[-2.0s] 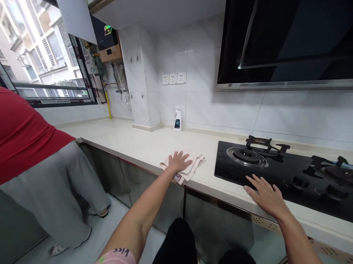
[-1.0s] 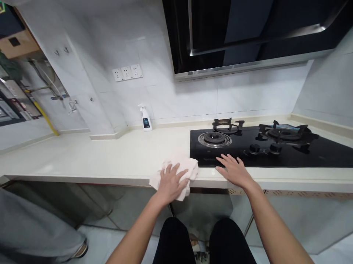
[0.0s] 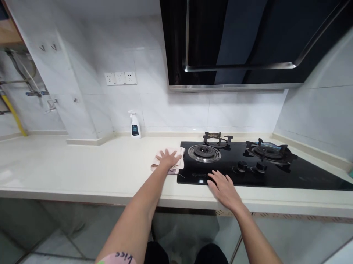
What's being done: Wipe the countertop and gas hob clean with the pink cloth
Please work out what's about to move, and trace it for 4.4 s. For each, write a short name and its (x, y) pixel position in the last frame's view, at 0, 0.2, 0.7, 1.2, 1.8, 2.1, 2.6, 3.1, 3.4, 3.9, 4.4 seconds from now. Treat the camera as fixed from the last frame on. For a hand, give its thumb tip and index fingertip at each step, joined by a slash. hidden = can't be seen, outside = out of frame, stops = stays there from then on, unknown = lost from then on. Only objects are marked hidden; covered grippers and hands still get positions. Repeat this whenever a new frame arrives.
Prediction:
pink cloth: (170, 161) (157, 161) (171, 151) (171, 155) (161, 189) (169, 161) (142, 162) (137, 176) (160, 189) (156, 184) (189, 185)
left hand: (181, 155)/(175, 151) (169, 154)/(163, 151) (181, 145)/(180, 142) (180, 150)/(179, 147) (172, 181)/(175, 173) (178, 156)/(178, 152) (151, 154)/(149, 151) (149, 166)/(145, 162) (173, 181)/(173, 173) (157, 172)/(159, 172) (199, 190)/(197, 178)
right hand: (209, 181)/(208, 176) (208, 184)/(208, 177) (208, 194)/(207, 181) (209, 188)/(208, 182) (210, 193)/(209, 183) (213, 196)/(210, 185) (215, 198)/(212, 186) (210, 191)/(210, 182) (210, 188)/(209, 181) (209, 186)/(208, 179) (221, 174)/(217, 169)

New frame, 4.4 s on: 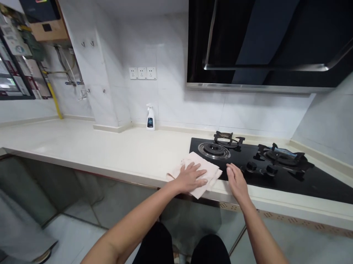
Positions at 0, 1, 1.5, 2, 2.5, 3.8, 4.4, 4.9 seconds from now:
pink cloth: (196, 175) (205, 179) (203, 177) (220, 163) (243, 155) (194, 167) (230, 171) (220, 178)
left hand: (206, 180)/(205, 170) (178, 168)/(178, 164) stops
right hand: (228, 169)/(225, 165) (201, 176)/(199, 169) (196, 166)/(197, 164) (222, 152)/(221, 151) (234, 148)/(238, 149) (188, 163)/(190, 160) (223, 168)/(225, 164) (215, 177)/(216, 170)

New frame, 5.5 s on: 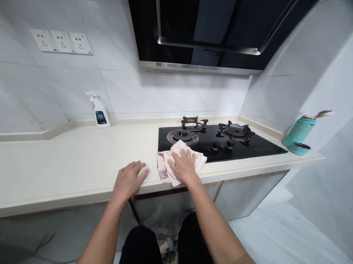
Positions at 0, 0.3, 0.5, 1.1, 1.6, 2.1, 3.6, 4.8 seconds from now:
pink cloth: (179, 163) (163, 171) (175, 174) (253, 181) (179, 193) (214, 189) (123, 225) hidden
left hand: (146, 169)/(145, 165) (144, 170)/(143, 166) (143, 185)/(143, 174) (143, 192)/(139, 180) (143, 193)/(138, 180) (144, 193)/(139, 180) (118, 230)/(120, 222) unknown
right hand: (169, 161)/(172, 154) (152, 177)/(151, 167) (169, 180)/(167, 171) (253, 184)/(257, 182) (172, 201)/(173, 194) (210, 191)/(211, 187) (217, 207)/(218, 204) unknown

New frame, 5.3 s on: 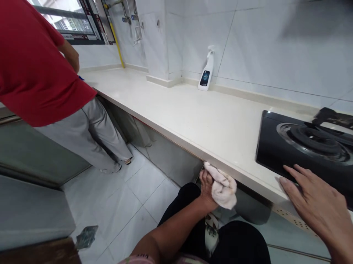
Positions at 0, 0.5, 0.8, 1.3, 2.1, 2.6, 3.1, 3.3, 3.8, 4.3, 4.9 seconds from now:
pink cloth: (222, 186) (190, 166) (171, 153) (233, 136) (233, 136) (233, 136) (227, 134) (225, 143) (218, 140) (224, 126) (223, 142)
right hand: (284, 180)/(283, 169) (285, 178)/(283, 169) (285, 178)/(283, 168) (284, 177)/(283, 168) (285, 179)/(284, 169) (280, 175)/(278, 165) (218, 136)/(218, 129) (223, 147)/(219, 140) (201, 146)/(205, 133) (212, 129)/(215, 122) (225, 177)/(216, 172)

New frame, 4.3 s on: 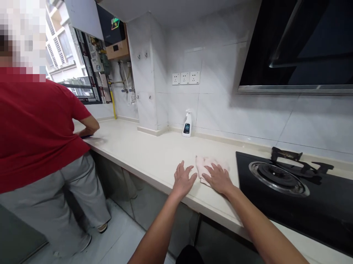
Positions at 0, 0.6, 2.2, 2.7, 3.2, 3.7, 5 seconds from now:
pink cloth: (212, 171) (214, 188) (216, 158) (174, 163) (203, 191) (208, 198) (303, 211)
left hand: (195, 175)/(193, 168) (199, 177)/(198, 169) (226, 159)/(221, 154) (182, 163)/(179, 157) (221, 197)/(213, 182) (219, 204)/(216, 187) outside/(337, 215)
right hand: (202, 175)/(204, 168) (224, 232)/(214, 227) unknown

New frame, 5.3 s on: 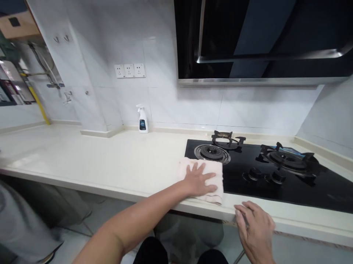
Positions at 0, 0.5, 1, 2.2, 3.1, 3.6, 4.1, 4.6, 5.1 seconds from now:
pink cloth: (202, 180) (191, 149) (193, 143) (235, 155) (225, 178) (227, 190) (260, 200) (322, 190) (317, 192)
left hand: (220, 189)/(216, 174) (197, 147)/(194, 144) (198, 141)/(195, 138) (247, 157)/(247, 154) (240, 186)/(240, 177) (211, 185)/(213, 168) (195, 197)/(198, 180) (195, 201)/(198, 181) (190, 199)/(194, 180)

